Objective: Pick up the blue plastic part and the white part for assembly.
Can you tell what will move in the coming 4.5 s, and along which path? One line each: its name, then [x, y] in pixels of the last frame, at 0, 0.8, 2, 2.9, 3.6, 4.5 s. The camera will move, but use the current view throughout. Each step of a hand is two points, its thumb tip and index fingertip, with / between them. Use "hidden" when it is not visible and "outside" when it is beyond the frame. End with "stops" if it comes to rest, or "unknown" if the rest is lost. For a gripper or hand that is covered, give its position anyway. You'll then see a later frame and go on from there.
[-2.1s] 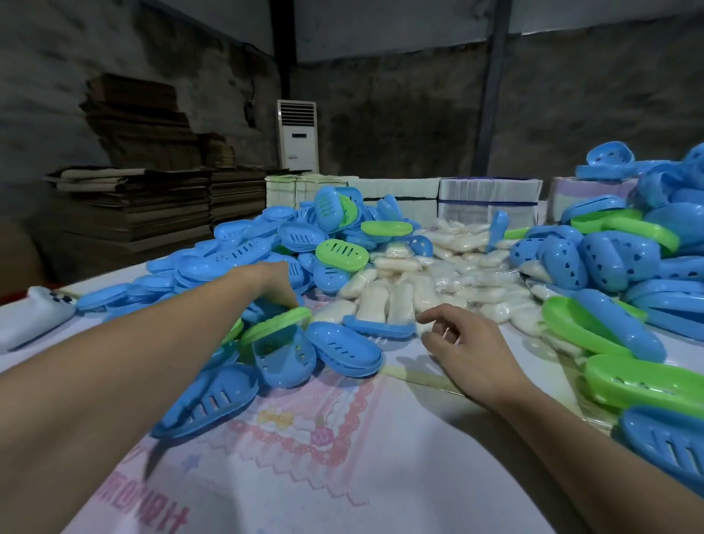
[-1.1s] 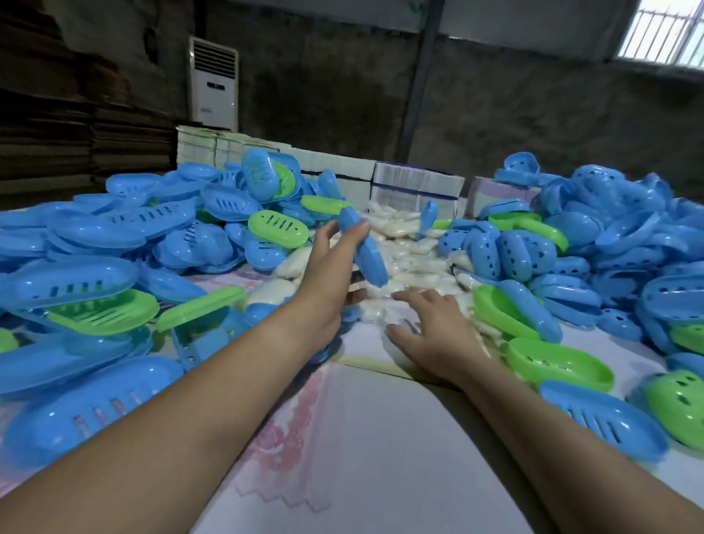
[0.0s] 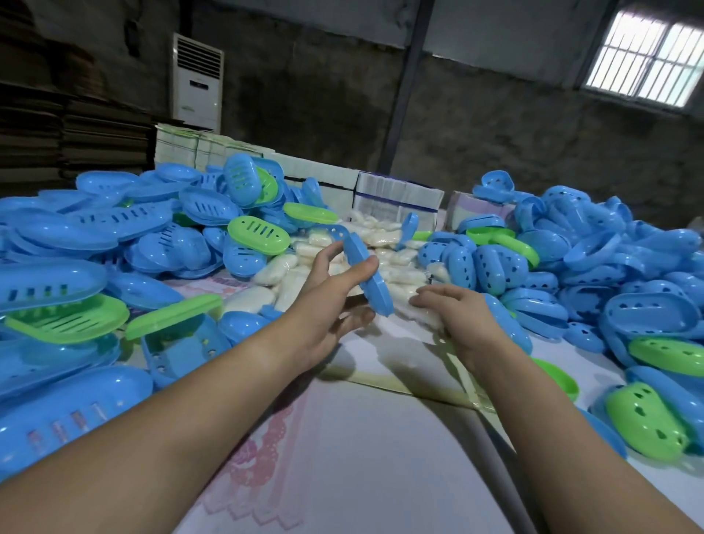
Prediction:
blue slotted soap tray: [368, 274] [376, 280] [382, 290] [395, 300] [387, 290] [391, 289]
white wrapped soap bar: [418, 307] [395, 284] [393, 286] [407, 301] hidden hidden
blue perforated soap box lid: [508, 323] [508, 323] [498, 291] [426, 291] [413, 290] [412, 288]
green perforated soap box lid: hidden hidden [461, 319] [388, 329] stops
left hand: [378, 259]/[360, 239] [388, 276]/[363, 238] [384, 273]/[380, 252] [410, 282]/[415, 260] [402, 276]/[399, 252] [408, 276]/[396, 247]
right hand: [407, 301]/[413, 298] [394, 279]/[382, 273] [485, 286]/[499, 267] [411, 264]/[409, 243] [405, 278]/[405, 246] [402, 274]/[408, 241]

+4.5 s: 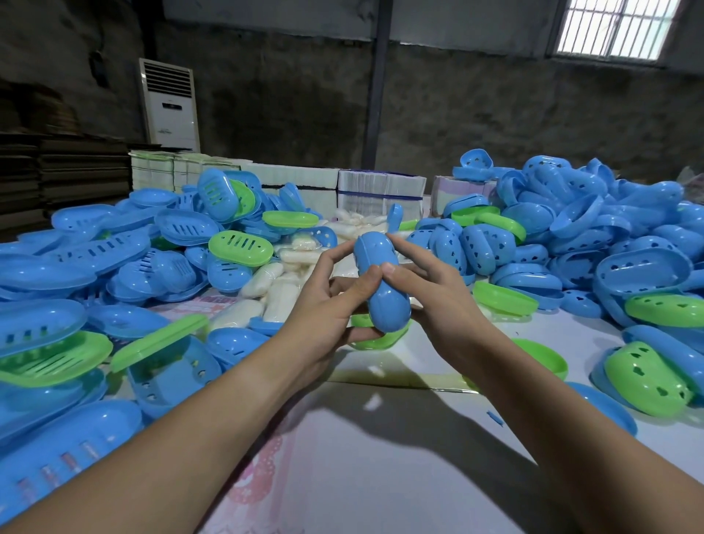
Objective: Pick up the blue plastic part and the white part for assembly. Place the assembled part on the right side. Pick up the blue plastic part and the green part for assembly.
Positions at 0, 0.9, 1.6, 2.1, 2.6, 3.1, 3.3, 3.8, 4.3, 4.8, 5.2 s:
blue slotted soap tray: [371, 284] [367, 284] [387, 273] hidden hidden hidden outside outside hidden hidden hidden
blue perforated soap box lid: [386, 281] [382, 279] [402, 266] hidden hidden hidden outside outside hidden hidden hidden
left hand: [382, 270]/[371, 242] [378, 273]/[370, 244] [362, 256]/[355, 240] unknown

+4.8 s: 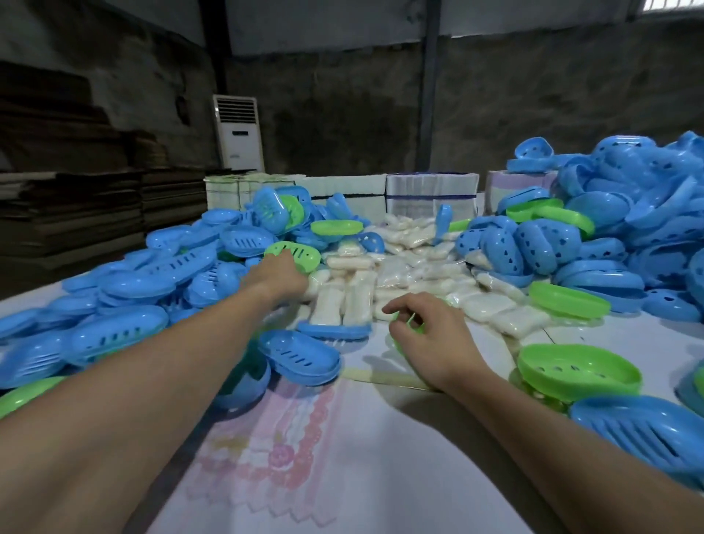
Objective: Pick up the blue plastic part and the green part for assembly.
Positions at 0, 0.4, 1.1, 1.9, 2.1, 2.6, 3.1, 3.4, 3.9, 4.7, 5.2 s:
green perforated soap box lid: [579, 371] [579, 371] [579, 371] [579, 371] [579, 371] [579, 371] [579, 371] [579, 371] [579, 371] [560, 370] [510, 303]
blue slotted soap tray: hidden hidden [291, 249] [335, 265] [332, 262] [333, 258] [352, 266] [368, 277] [369, 285] [379, 281] [385, 289]
white wrapped soap bar: hidden hidden hidden hidden hidden [379, 284] [405, 256] [370, 258] [378, 274] [387, 272] [394, 280]
blue slotted soap tray: [644, 434] [644, 434] [644, 434] [644, 434] [644, 434] [644, 434] [644, 434] [644, 434] [644, 434] [645, 436] [490, 348]
green slotted soap tray: [294, 255] [294, 255] [314, 245] [258, 308] stops
green slotted soap tray: [292, 211] [292, 211] [273, 215] [267, 220] stops
left hand: [302, 282]/[289, 272] [303, 275]/[260, 253] [295, 226]/[268, 235] [317, 252]/[355, 259] [322, 251]/[338, 252] [323, 243]/[325, 236] [353, 257]/[337, 238] [371, 270]/[374, 258] [376, 278]/[367, 265] [382, 275]/[383, 265] [389, 284]/[386, 264]
right hand: [394, 322]/[380, 311] [391, 326]/[378, 317] [395, 326]/[382, 319] [396, 320]/[382, 306] [374, 308]/[365, 284] [365, 308]/[361, 309] [413, 269]/[424, 246] [390, 262]/[379, 258] [394, 279]/[368, 277] [603, 428]/[577, 387] [483, 310]/[520, 302]

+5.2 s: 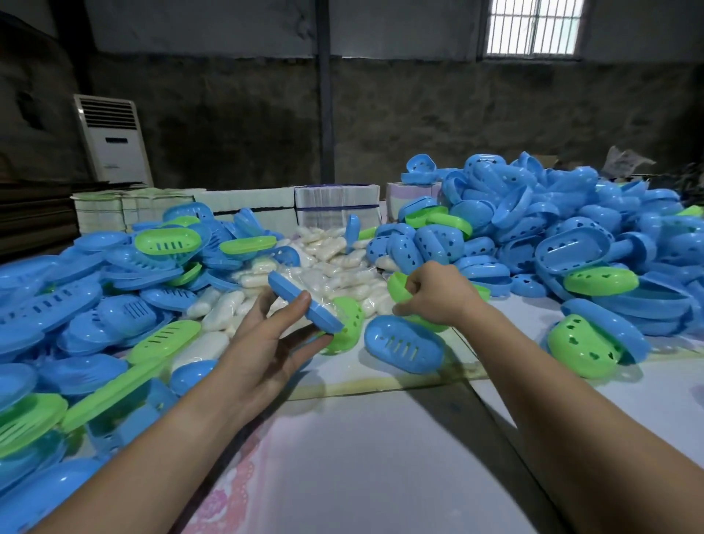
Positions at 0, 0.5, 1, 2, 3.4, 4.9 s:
green perforated soap box lid: [416, 301] [369, 293] [344, 310] [338, 305] stops
blue slotted soap tray: [305, 303] [311, 307] [319, 311] [318, 311] [315, 308] [311, 311]
white wrapped soap bar: [312, 293] [317, 297] [317, 288] hidden hidden [322, 307]
blue slotted soap tray: [404, 344] [385, 350] stops
left hand: [308, 298]/[303, 278] [319, 306]/[314, 284] [326, 314]/[324, 282] [332, 318]/[313, 267] [328, 315]/[309, 257] [320, 308]/[306, 259]
right hand: [395, 310]/[423, 299] [379, 261]/[365, 265] [342, 281]/[328, 274] [322, 301]/[326, 266] [332, 308]/[331, 259] [329, 304]/[327, 267]

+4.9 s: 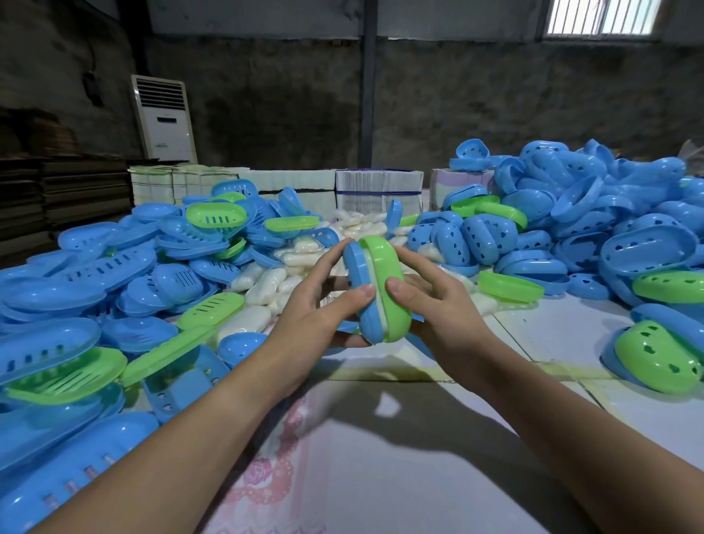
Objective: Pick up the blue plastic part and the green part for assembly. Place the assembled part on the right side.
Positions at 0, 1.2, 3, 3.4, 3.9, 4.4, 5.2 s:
green perforated soap box lid: [386, 287] [383, 290] hidden hidden hidden outside hidden
blue slotted soap tray: [363, 292] [365, 290] hidden hidden hidden outside hidden

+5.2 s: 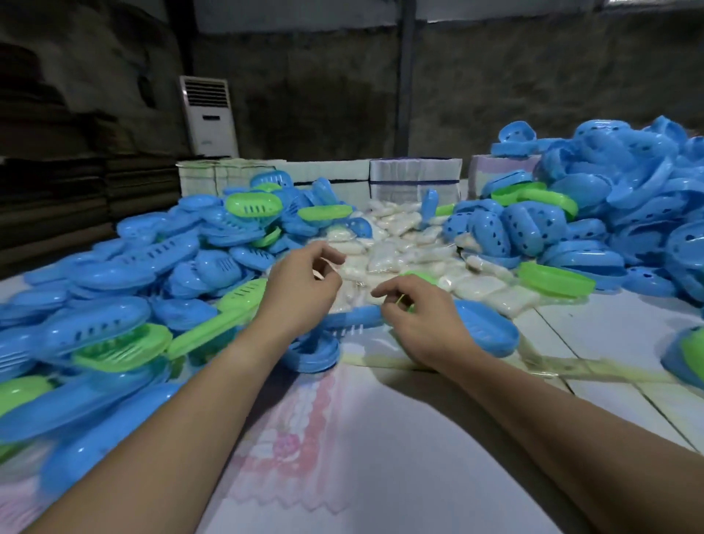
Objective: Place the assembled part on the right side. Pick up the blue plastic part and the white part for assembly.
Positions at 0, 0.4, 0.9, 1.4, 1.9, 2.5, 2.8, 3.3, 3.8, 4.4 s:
blue slotted soap tray: hidden hidden hidden [328, 212] [371, 268] [390, 270] [399, 273] [404, 277] [401, 269] [393, 264]
white wrapped soap bar: [513, 301] [513, 301] [513, 301] [513, 301] [509, 297] [506, 293] [478, 257] [417, 272] [408, 262] [390, 250]
left hand: [333, 273]/[346, 265] [238, 276]/[235, 253] [231, 279]/[210, 254] [331, 211]/[330, 213] [357, 240]/[387, 250] [372, 242]/[383, 245] [396, 253]/[377, 224] [405, 260]/[394, 228] [384, 244]/[395, 240] [362, 235]/[401, 245]
right hand: [384, 303]/[370, 294] [368, 314]/[354, 305] [373, 316]/[359, 306] [394, 300]/[379, 290] [484, 268]/[478, 256] [497, 304]/[504, 287] [478, 265]/[482, 243] [412, 265]/[404, 248] [444, 252]/[440, 236] [472, 241]/[473, 211]

